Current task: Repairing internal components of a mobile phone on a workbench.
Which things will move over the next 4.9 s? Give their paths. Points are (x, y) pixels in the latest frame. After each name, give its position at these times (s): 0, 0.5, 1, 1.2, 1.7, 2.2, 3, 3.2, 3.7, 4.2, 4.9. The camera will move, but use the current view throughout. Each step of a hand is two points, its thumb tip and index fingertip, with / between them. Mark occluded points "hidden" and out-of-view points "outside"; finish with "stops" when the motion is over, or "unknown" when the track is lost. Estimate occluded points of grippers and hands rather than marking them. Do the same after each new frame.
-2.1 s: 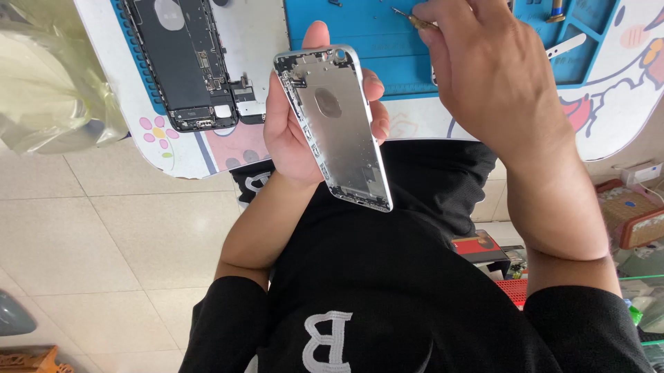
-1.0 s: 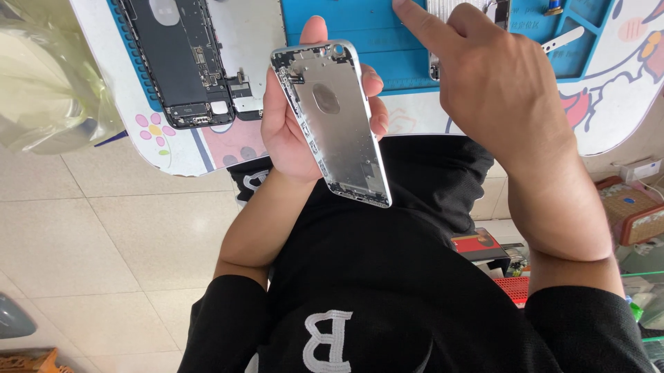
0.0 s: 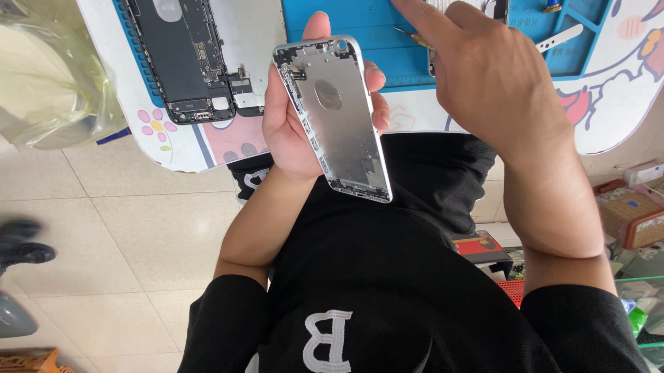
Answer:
smooth silver phone back housing: (334, 117) (340, 116) (356, 111) (357, 117) (359, 117) (360, 117) (365, 109) (365, 110) (367, 106) (371, 111) (369, 130)
small gold screwdriver: (420, 39) (445, 28) (381, 102) (376, 83) (375, 84) (466, 97) (582, 64) (576, 58) (420, 124) (364, 115) (361, 121)
black flex cable: (297, 76) (297, 76) (297, 76) (297, 76) (336, 87) (397, 99) (538, 37) stops
left hand: (268, 64)/(320, 16) (274, 63)/(329, 24) (292, 63)/(368, 33) (303, 63)/(380, 42) (301, 61)/(376, 38) (295, 56)/(381, 24) (311, 49)/(388, 25) (314, 49)/(389, 28) (308, 49)/(388, 25) (316, 51)/(382, 25) (334, 50)/(403, 54)
right hand: (439, 52)/outside (458, 40)/outside (366, 97)/(366, 75) (349, 79)/(356, 55) (365, 79)/(378, 67) (435, 88)/(449, 84) (560, 57)/(556, 72) (555, 51)/(557, 58) (405, 112)/(411, 88) (362, 108)/(347, 68) (381, 115)/(356, 75)

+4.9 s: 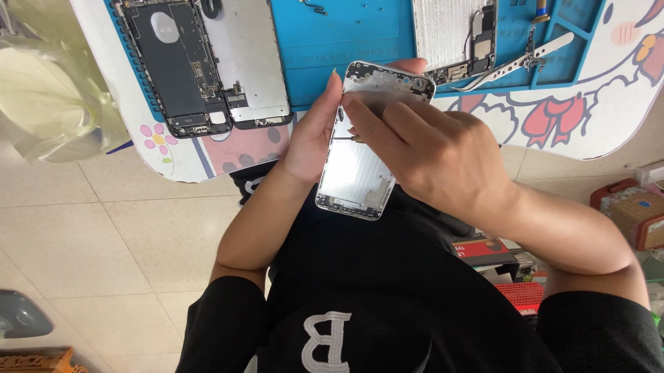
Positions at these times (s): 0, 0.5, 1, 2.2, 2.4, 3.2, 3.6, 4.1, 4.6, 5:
smooth silver phone back housing: (365, 145) (373, 145) (370, 139) (369, 132) (369, 133) outside outside outside stops
small gold screwdriver: (357, 138) (365, 137) (366, 135) (351, 126) (359, 125) (538, 164) (525, 147) (515, 136) (456, 150) (418, 162)
tiny dark metal button part: hidden hidden hidden hidden hidden (494, 169) (486, 149) (481, 135) (440, 165) hidden
left hand: (329, 70)/(398, 70) (344, 70)/(419, 78) (336, 66)/(408, 71) (322, 69)/(403, 70) (324, 65)/(402, 61) outside outside outside (445, 176)/(463, 146) (408, 185)/(416, 175)
right hand: (377, 132)/(350, 95) (402, 132)/(357, 98) (371, 128)/(354, 95) (351, 127)/(356, 104) (355, 124)/(364, 102) (501, 168)/(513, 163) (492, 150)/(498, 145) (485, 136)/(489, 130) (444, 160)/(433, 152) (414, 178)/(401, 179)

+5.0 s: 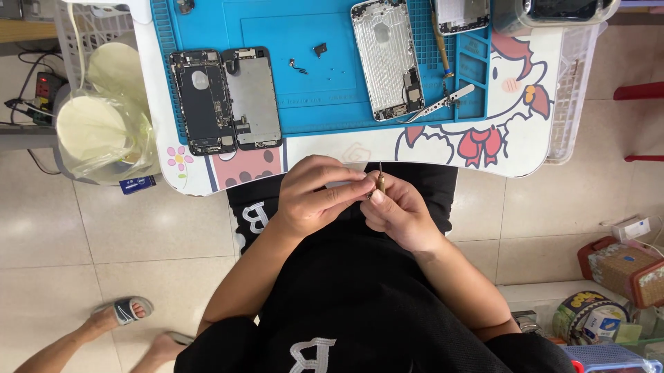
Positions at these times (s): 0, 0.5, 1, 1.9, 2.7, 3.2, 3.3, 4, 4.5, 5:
ribbed silver phone housing with speaker: (387, 59) (387, 59) (387, 59) (387, 59) (385, 60) (389, 71) (390, 104) (374, 162) (374, 164) (365, 163)
small gold screwdriver: (380, 182) (367, 172) (371, 163) (424, 152) (447, 112) (454, 127) (460, 135) (467, 145) (454, 126) (389, 136)
small silver side button: hidden hidden (342, 176) (304, 111) stops
tiny dark metal button part: hidden hidden hidden hidden hidden (426, 135) (432, 144) (428, 152) hidden hidden
left hand: (370, 195)/(371, 182) (347, 185)/(350, 178) (345, 181)/(338, 172) (365, 150)/(362, 115) (396, 131)/(363, 77) (354, 126)/(367, 96) (338, 141)/(361, 122) (325, 154)/(346, 145) (324, 153)/(339, 130) (318, 145)/(329, 122)
right hand: (378, 193)/(369, 197) (362, 187)/(354, 191) (371, 172)/(361, 177) (401, 152)/(403, 150) (429, 114)/(427, 115) (433, 134)/(433, 133) (437, 140)/(439, 142) (436, 148)/(445, 150) (430, 136)/(428, 131) (377, 139)/(383, 131)

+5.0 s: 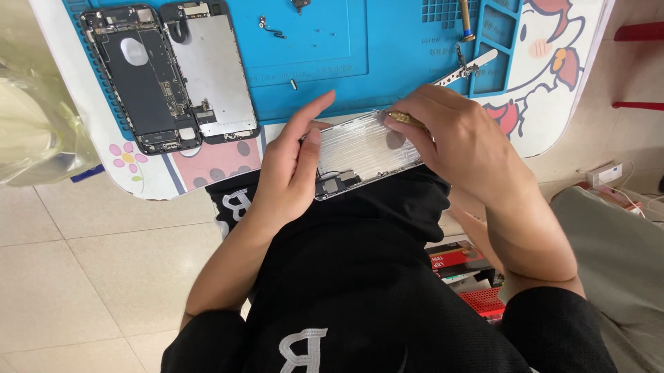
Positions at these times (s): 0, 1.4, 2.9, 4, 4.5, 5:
ribbed silver phone housing with speaker: (373, 151) (368, 151) (372, 151) (364, 177) (368, 174) (369, 170)
small gold screwdriver: (405, 119) (412, 114) (413, 120) (402, 168) (411, 149) (403, 147)
left hand: (315, 129)/(328, 98) (313, 129)/(324, 90) (318, 129)/(324, 93) (334, 143)/(348, 92) (331, 140)/(344, 88) (330, 138)/(337, 91)
right hand: (390, 123)/(397, 112) (391, 121)/(400, 112) (398, 126)/(395, 115) (419, 153)/(391, 154) (411, 155)/(403, 146) (407, 152)/(402, 140)

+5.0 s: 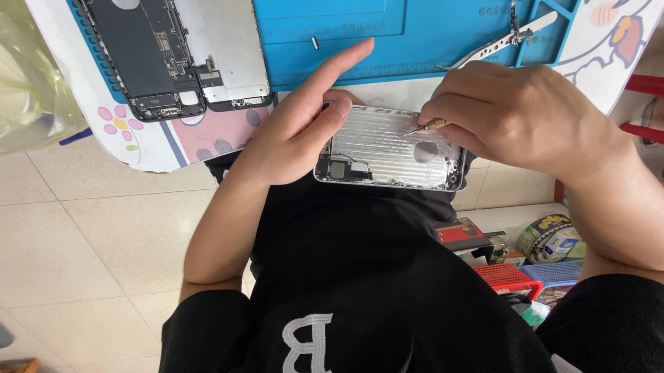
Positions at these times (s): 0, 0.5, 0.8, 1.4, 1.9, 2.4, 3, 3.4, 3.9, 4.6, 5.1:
ribbed silver phone housing with speaker: (392, 149) (396, 138) (398, 138) (399, 138) (396, 144) (361, 180) (347, 190) (350, 176) (358, 159) (368, 174) (366, 170)
small gold screwdriver: (433, 124) (448, 105) (443, 102) (453, 94) (471, 95) (375, 41) (325, 40) (395, 47) (394, 131) (398, 139) (411, 126)
small silver side button: (315, 42) (315, 42) (315, 42) (315, 42) (315, 42) (315, 42) (338, 70) (352, 88) hidden hidden hidden
left hand: (349, 109)/(362, 53) (340, 102)/(359, 62) (345, 107)/(365, 60) (347, 108)/(363, 60) (341, 108)/(366, 57) (303, 142)/(324, 110) (289, 156)/(309, 122) (290, 146)/(309, 111) (294, 132)/(308, 95) (303, 144)/(324, 104) (301, 140)/(319, 96)
right hand: (436, 130)/(432, 116) (443, 111)/(452, 98) (446, 102)/(450, 94) (446, 103)/(446, 90) (440, 104)/(444, 90) (365, 40)/(356, 40) (346, 22)/(338, 25) (365, 91)/(364, 83) (392, 144)/(394, 126) (403, 148)/(399, 128) (399, 138)/(397, 119)

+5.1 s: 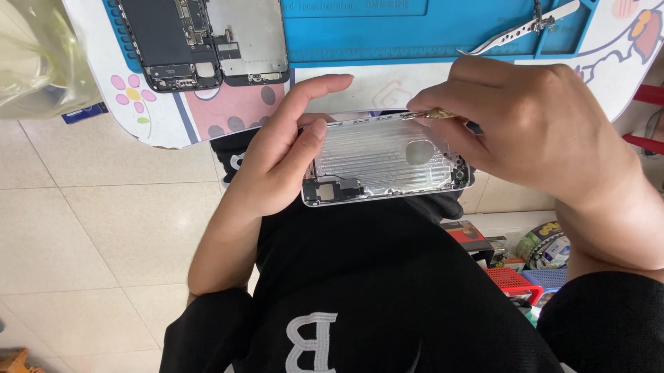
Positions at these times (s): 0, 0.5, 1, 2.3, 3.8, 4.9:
ribbed silver phone housing with speaker: (387, 159) (388, 159) (390, 154) (410, 150) (396, 141) (399, 147)
small gold screwdriver: (438, 114) (429, 110) (504, 74) (473, 78) (464, 81) (469, 85)
left hand: (323, 126)/(343, 82) (323, 127)/(343, 86) (323, 128)/(344, 84) (411, 116)/(412, 99) (409, 98)/(405, 90) (413, 100)/(408, 98)
right hand: (425, 126)/(424, 106) (414, 125)/(423, 108) (440, 119)/(440, 77) (479, 157)/(428, 66) (451, 168)/(422, 65) (459, 171)/(426, 64)

